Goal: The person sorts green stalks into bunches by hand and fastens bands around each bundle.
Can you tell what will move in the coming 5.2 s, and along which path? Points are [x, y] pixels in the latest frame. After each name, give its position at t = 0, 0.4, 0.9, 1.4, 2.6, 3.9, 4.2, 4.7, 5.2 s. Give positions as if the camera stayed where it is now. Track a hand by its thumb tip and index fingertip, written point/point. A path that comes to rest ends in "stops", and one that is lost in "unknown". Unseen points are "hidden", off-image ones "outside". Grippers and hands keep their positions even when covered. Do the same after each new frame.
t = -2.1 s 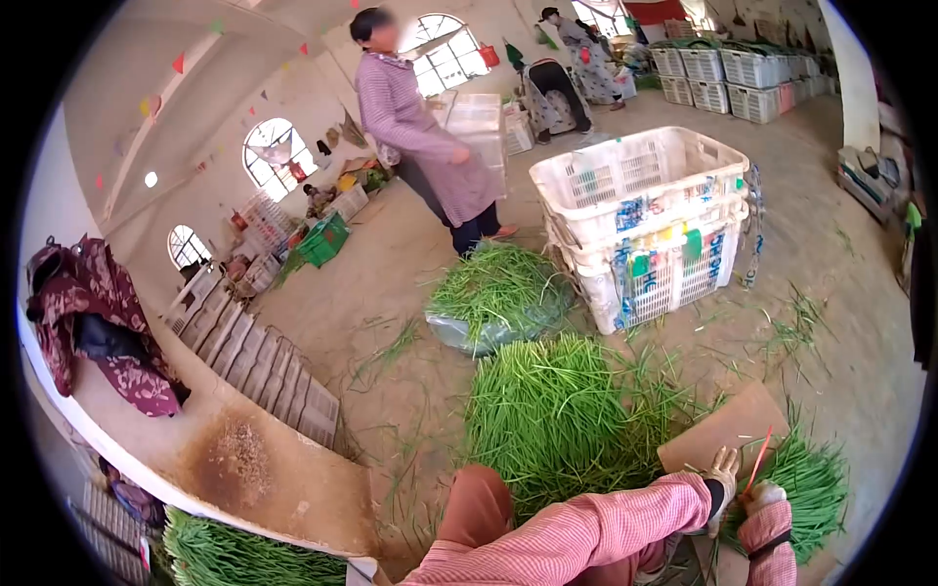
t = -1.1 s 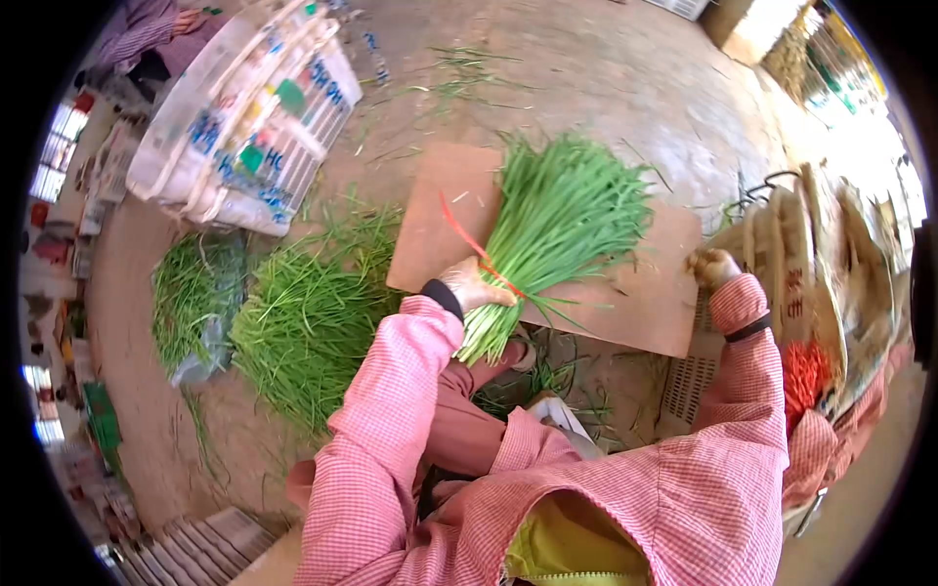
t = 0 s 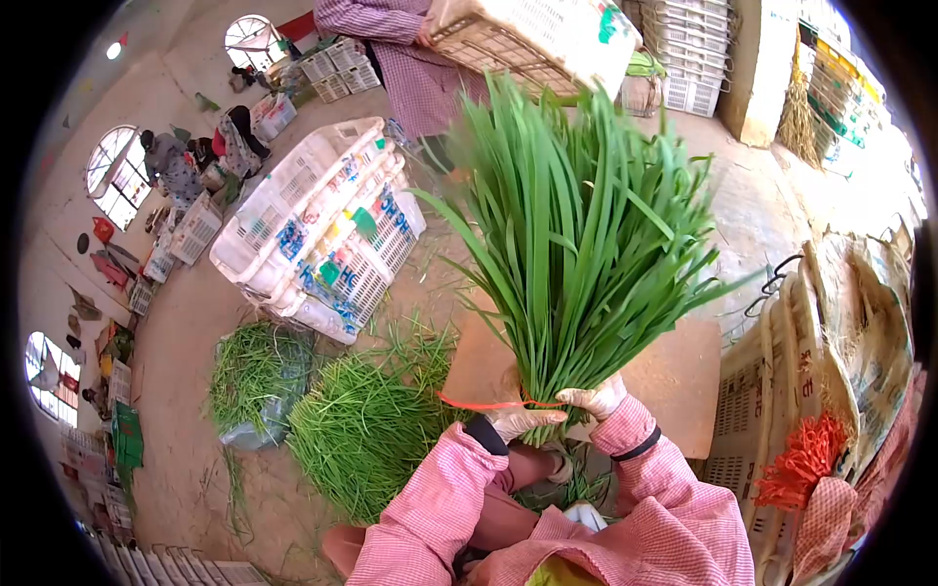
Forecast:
green stalk bundle with red band: [569, 264] [567, 318] [358, 518] [339, 563] outside [347, 559] [293, 549] [277, 550] [178, 576]
single green leaf: hidden hidden hidden hidden [474, 581] outside [504, 456] [519, 423] [530, 394]
left hand: [559, 419]/[562, 392] [529, 395]/[544, 342] [310, 526]/[322, 455] [329, 564]/[345, 513] outside/[357, 546] [328, 558]/[315, 531] [281, 542]/[251, 515] [239, 544]/[228, 513] [159, 564]/[141, 544]
right hand: [560, 399]/[562, 356] [574, 374]/[570, 338] [399, 495]/[342, 500] [305, 519]/[291, 487] [312, 524]/[293, 519] outside [360, 506]/[334, 419] [253, 564]/[233, 496] [281, 540]/[268, 509]

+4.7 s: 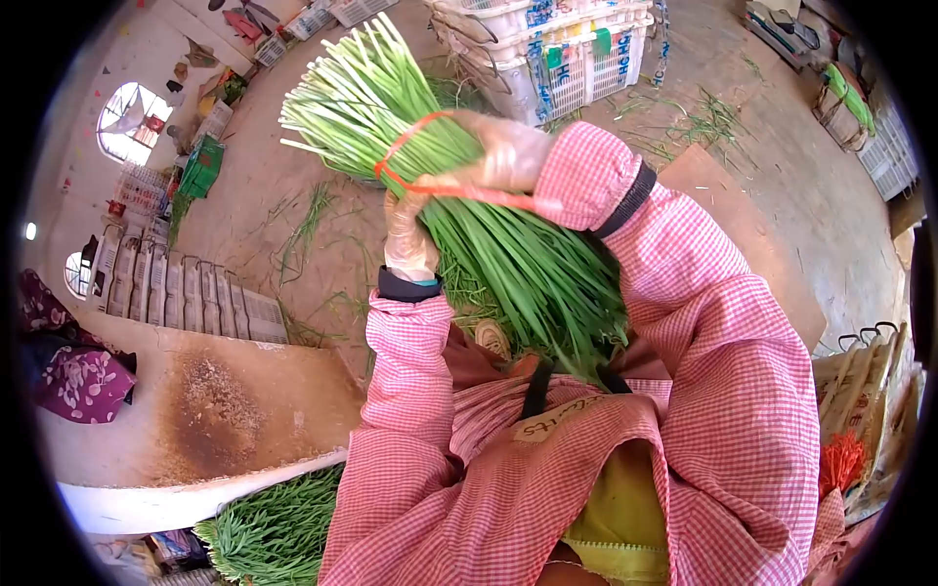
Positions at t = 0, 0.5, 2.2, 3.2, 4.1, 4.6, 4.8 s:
green stalk bundle with red band: [469, 212] [247, 222] [410, 410] [415, 402] [452, 360] [416, 357] [427, 353]
left hand: [423, 182]/[418, 151] [235, 191]/[219, 168] [470, 357]/[431, 333] [342, 505]/[344, 504] [475, 385]/[436, 339] [430, 357]/[426, 329] [455, 396]/[421, 351]
right hand: [444, 204]/[451, 130] [517, 188]/[510, 155] [445, 268]/[409, 257] [430, 310]/[450, 301] [525, 260]/[546, 264] [413, 286]/[407, 281] [424, 285]/[411, 291]

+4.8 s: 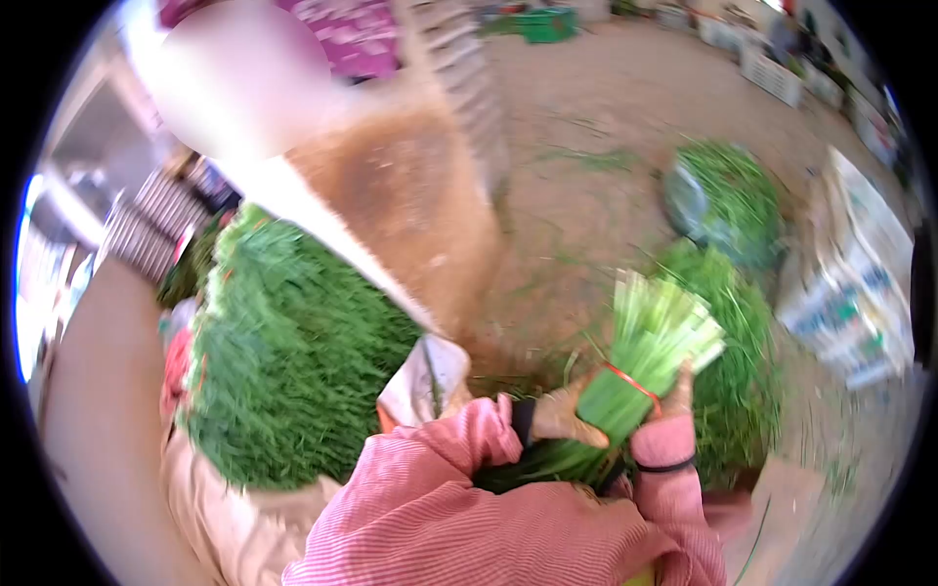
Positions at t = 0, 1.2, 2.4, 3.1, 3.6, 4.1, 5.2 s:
left hand: [607, 440]/[620, 380] [426, 236]/[390, 213] [783, 339]/[795, 306] [671, 277]/[675, 263] [714, 299]/[706, 282] [721, 306]/[726, 302] [751, 352]/[760, 325]
right hand: [684, 356]/[660, 337] [717, 395]/[729, 386] unknown

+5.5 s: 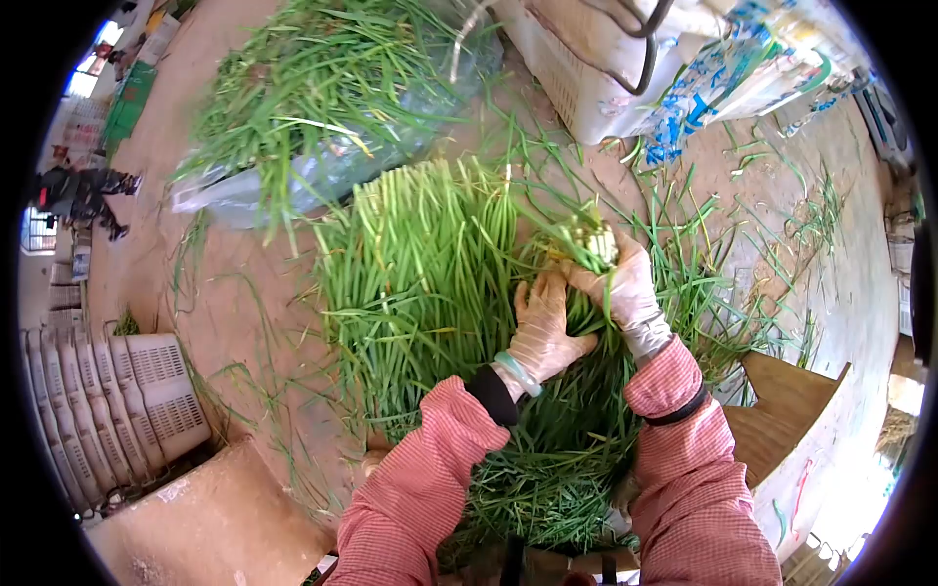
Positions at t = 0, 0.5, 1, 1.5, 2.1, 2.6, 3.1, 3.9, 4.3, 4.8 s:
untied bunch of green stalks: [589, 293] hidden hidden hidden hidden outside outside outside outside outside

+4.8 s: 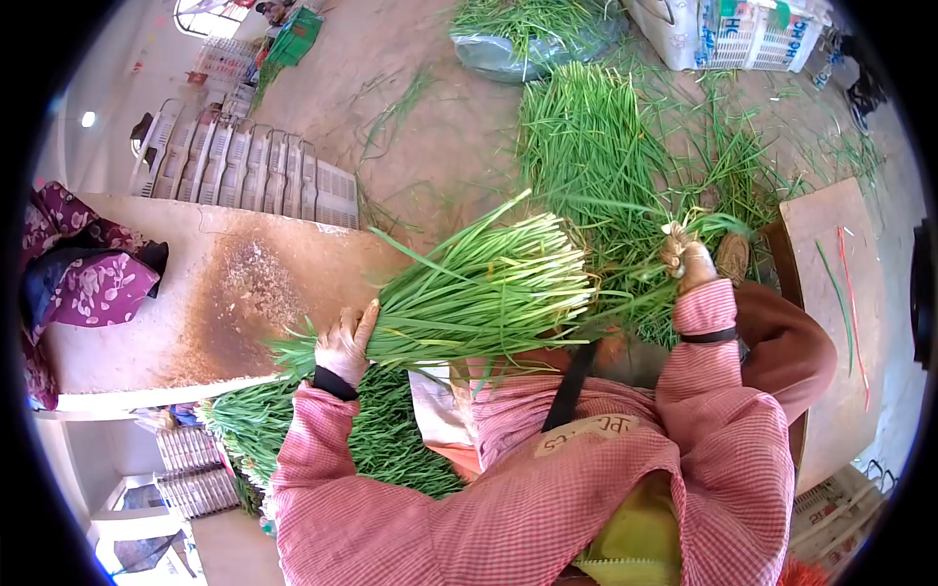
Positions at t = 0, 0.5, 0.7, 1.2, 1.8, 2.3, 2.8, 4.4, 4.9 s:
untied bunch of green stalks: [457, 300] [449, 310] [443, 314] [428, 307] [462, 309] [455, 300] [500, 312] [515, 345] [521, 344]
small handful of stray green leaves: [677, 242] [642, 219] [614, 197] [696, 205] [673, 202] [653, 198] hidden hidden hidden
left hand: [365, 334]/[375, 298] [352, 333]/[370, 304] [357, 337]/[369, 299] [367, 348]/[359, 291] [389, 360]/[394, 327] [416, 407]/[423, 375] [478, 401]/[490, 357] [505, 461]/[517, 419] [499, 468]/[511, 427]
right hand: [672, 224]/[673, 235] [637, 234]/[636, 234] [589, 257]/[590, 226] [677, 211]/[679, 200] [669, 219]/[668, 224] [650, 178]/[642, 179] [609, 240]/[602, 220] [646, 256]/[647, 244] [587, 311]/[599, 281]

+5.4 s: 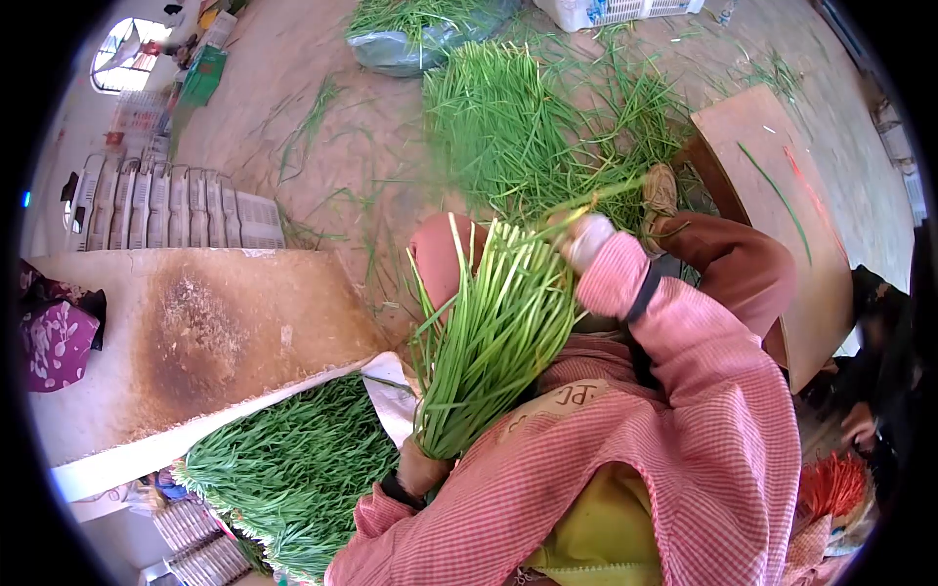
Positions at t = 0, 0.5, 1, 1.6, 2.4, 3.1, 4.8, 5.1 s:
untied bunch of green stalks: [487, 337] [499, 350] [470, 353] [375, 305] [359, 315] [402, 327] [443, 317] [418, 326]
small handful of stray green leaves: [586, 208] [560, 213] [590, 241] [592, 232] [576, 246] [561, 260] [520, 205] [688, 104]
left hand: [462, 450]/[465, 426] [454, 456]/[458, 437] [374, 435]/[367, 403] [257, 348]/[259, 318] [267, 336]/[269, 311] [323, 366]/[326, 341] [416, 414]/[399, 393] [413, 439]/[418, 416]
right hand: [570, 212]/[565, 202] [571, 204]/[568, 203] [589, 243]/[582, 249] [604, 252]/[590, 249] [642, 265]/[642, 262] [580, 245]/[565, 246] [535, 207]/[507, 204] [683, 135]/[673, 133]

